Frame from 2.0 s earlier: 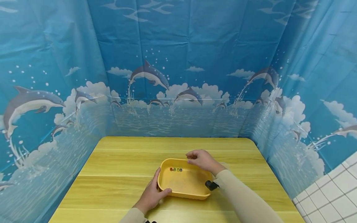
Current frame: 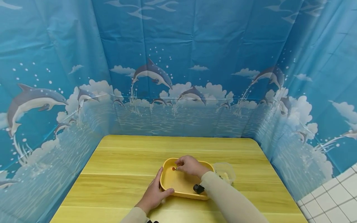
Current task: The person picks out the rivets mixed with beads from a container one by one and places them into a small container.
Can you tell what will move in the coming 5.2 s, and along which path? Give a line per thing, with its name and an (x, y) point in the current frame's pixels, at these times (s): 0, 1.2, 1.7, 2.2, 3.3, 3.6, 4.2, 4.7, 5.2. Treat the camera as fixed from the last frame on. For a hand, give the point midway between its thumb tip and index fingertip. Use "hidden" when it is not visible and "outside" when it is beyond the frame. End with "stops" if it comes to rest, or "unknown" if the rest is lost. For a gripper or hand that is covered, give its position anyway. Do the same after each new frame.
right hand: (181, 167) (180, 172) (180, 173) stops

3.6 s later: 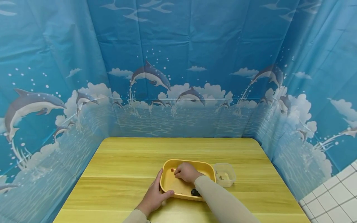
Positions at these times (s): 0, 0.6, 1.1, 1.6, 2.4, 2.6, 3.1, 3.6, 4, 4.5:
small metal rivet: hidden hidden hidden hidden hidden hidden hidden (177, 171) (181, 163) (192, 158)
right hand: (180, 176) (180, 176) (181, 177) (180, 177) (180, 177) (180, 177) (181, 173) (183, 170) (187, 165) (198, 157)

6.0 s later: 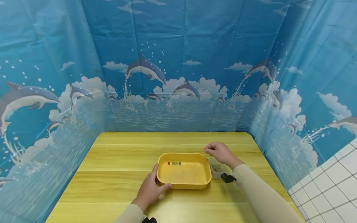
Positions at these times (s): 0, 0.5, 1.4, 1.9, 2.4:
right hand: (210, 151) (214, 152) (221, 153) (224, 154) (225, 155)

